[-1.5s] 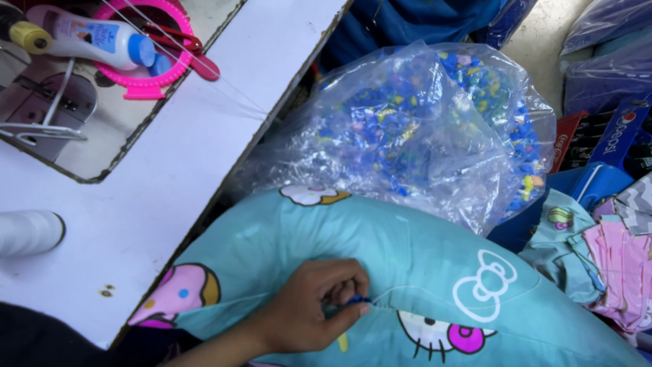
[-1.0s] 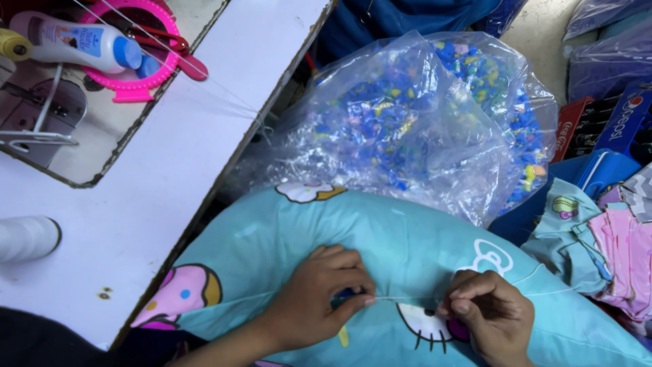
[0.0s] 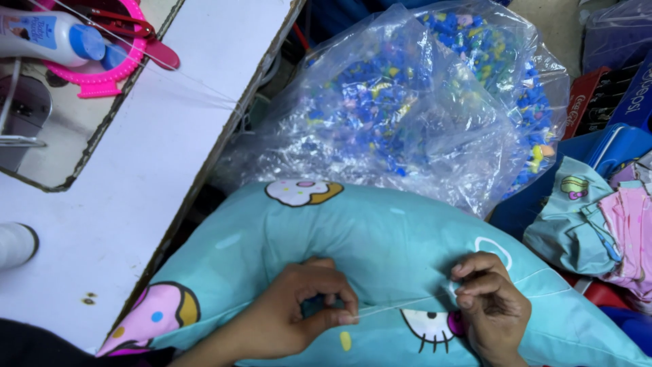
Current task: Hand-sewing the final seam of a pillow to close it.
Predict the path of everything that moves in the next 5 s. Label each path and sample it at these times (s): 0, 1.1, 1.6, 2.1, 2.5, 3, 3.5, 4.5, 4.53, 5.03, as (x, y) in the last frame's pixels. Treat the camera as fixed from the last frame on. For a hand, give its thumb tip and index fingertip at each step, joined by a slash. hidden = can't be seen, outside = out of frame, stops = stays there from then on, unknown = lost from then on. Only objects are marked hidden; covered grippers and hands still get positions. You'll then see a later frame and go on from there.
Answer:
teal cartoon-print pillow: (377, 277) (346, 268) (341, 266) (339, 267) (341, 267) (337, 267) (341, 267) stops
sewing needle with white thread: (452, 288) (383, 295) (380, 301) (378, 299) (376, 301) (362, 291) (370, 295) (362, 300) (363, 300) (351, 298)
left hand: (357, 309)/(354, 316) (279, 253)/(278, 248) (279, 255)/(278, 252) (280, 257)/(279, 255) (280, 257)/(278, 255) (285, 261)/(281, 259) (324, 283)/(336, 281) (309, 298)/(330, 292) (309, 297)/(330, 292) (323, 283)/(336, 279)
right hand: (464, 293)/(461, 295) (393, 308)/(385, 294) (386, 305)/(383, 299) (379, 301)/(384, 299) (381, 305)/(382, 301) (368, 298)/(365, 289) (375, 301)/(381, 292) (374, 306)/(372, 292) (374, 306)/(373, 293) (364, 299)/(360, 289)

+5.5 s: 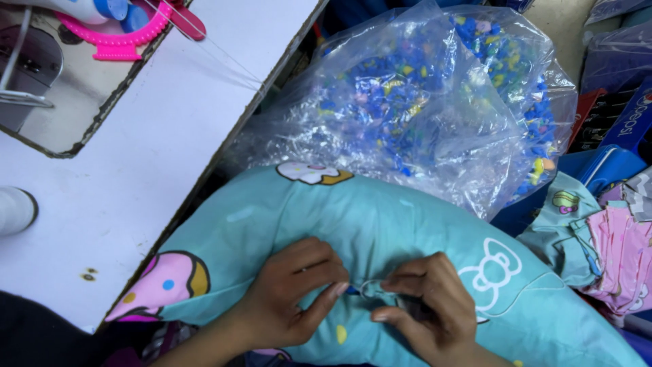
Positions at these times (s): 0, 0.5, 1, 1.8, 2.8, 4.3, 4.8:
teal cartoon-print pillow: (369, 270) (397, 286) (391, 275) (380, 268) (389, 273) (356, 266) (356, 266)
sewing needle with white thread: (362, 290) hidden hidden (565, 243) (428, 272) (384, 296) (377, 299)
left hand: (344, 284)/(346, 287) (339, 358)/(357, 267) (335, 310)/(337, 315) (320, 295)/(321, 310) (358, 315)/(364, 305) (343, 286)/(329, 302) (343, 288)/(330, 304)
right hand: (371, 317)/(385, 285) (361, 300)/(350, 299) unknown

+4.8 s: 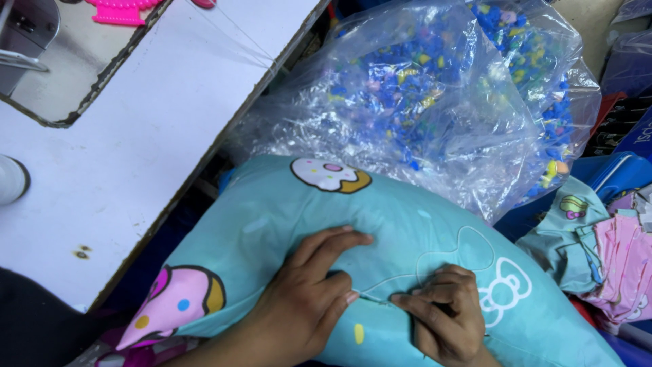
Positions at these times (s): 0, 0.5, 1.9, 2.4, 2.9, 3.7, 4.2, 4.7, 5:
teal cartoon-print pillow: (367, 265) (363, 265) (381, 280) (380, 290) (381, 278) (380, 266) (391, 272) (386, 278) (390, 282)
sewing needle with white thread: (385, 300) (384, 311) (515, 348) hidden hidden (599, 246) (615, 258) (499, 262) (416, 266)
left hand: (355, 290)/(338, 303) (349, 292)/(333, 307) outside/(366, 352) (264, 284)/(281, 294) (272, 259)/(300, 266) (280, 263)/(297, 259) (310, 310)/(325, 318) outside (264, 332)/(291, 290)
right hand: (419, 304)/(395, 294) (396, 317)/(396, 306) outside unknown

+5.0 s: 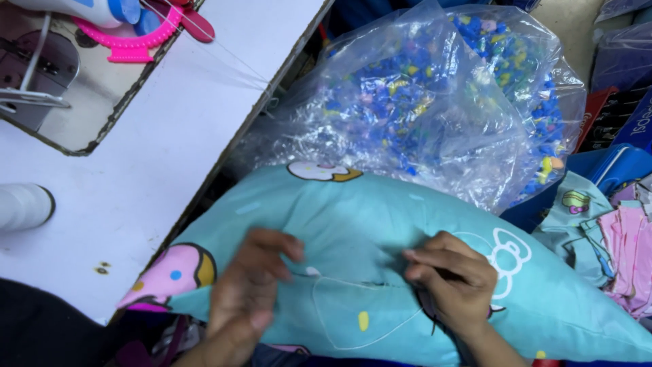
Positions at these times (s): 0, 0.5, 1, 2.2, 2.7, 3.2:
teal cartoon-print pillow: (377, 270) (369, 264) stops
sewing needle with white thread: (410, 261) (408, 299) (401, 296) (401, 298) (392, 293) (383, 291)
left hand: (265, 320)/(289, 284) (285, 273)/(298, 269) (312, 273)/(320, 276) (312, 270)/(318, 271) (320, 270)/(319, 268) (332, 268)/(318, 267)
right hand: (410, 269)/(414, 256) (402, 293)/(407, 301) (395, 291)/(401, 298) (393, 293)/(399, 300) (387, 289)/(389, 293) (386, 293)/(383, 283)

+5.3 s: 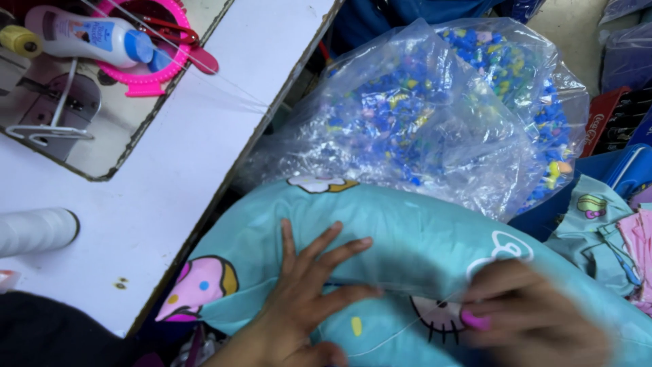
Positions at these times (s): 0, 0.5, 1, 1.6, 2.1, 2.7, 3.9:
teal cartoon-print pillow: (392, 277) (396, 284) (407, 283) (399, 280) (398, 258) (391, 260) (358, 278)
sewing needle with white thread: hidden hidden hidden (503, 270) (525, 267) (524, 272) (408, 265)
left hand: (343, 362)/(382, 294) (361, 330)/(389, 267) (348, 285)/(358, 292) (348, 283)/(363, 242) (312, 268)/(325, 292) (309, 274)/(307, 292) (296, 302)/(277, 315)

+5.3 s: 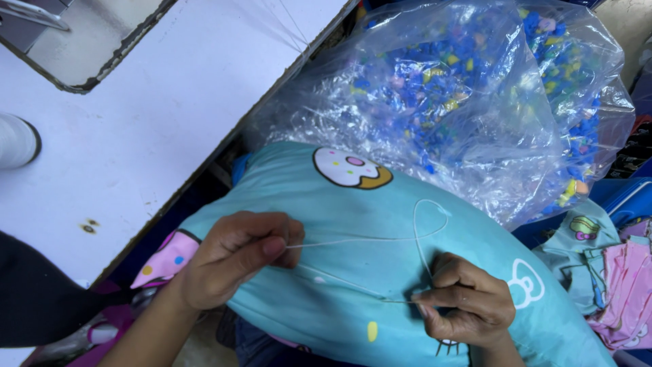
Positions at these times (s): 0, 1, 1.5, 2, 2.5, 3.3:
sewing needle with white thread: (402, 302) (396, 310) (395, 308) (389, 308) (386, 307) (376, 309)
left hand: (279, 239)/(264, 263) (280, 248)/(265, 265) (277, 246)/(263, 263) (276, 243)/(267, 257) (344, 321)/(343, 302) (339, 311)/(332, 310)
right hand: (419, 306)/(415, 291) (403, 309)/(409, 308) (405, 311)/(407, 305) (397, 310)/(399, 305) (403, 314)/(399, 302) (393, 316)/(387, 305)

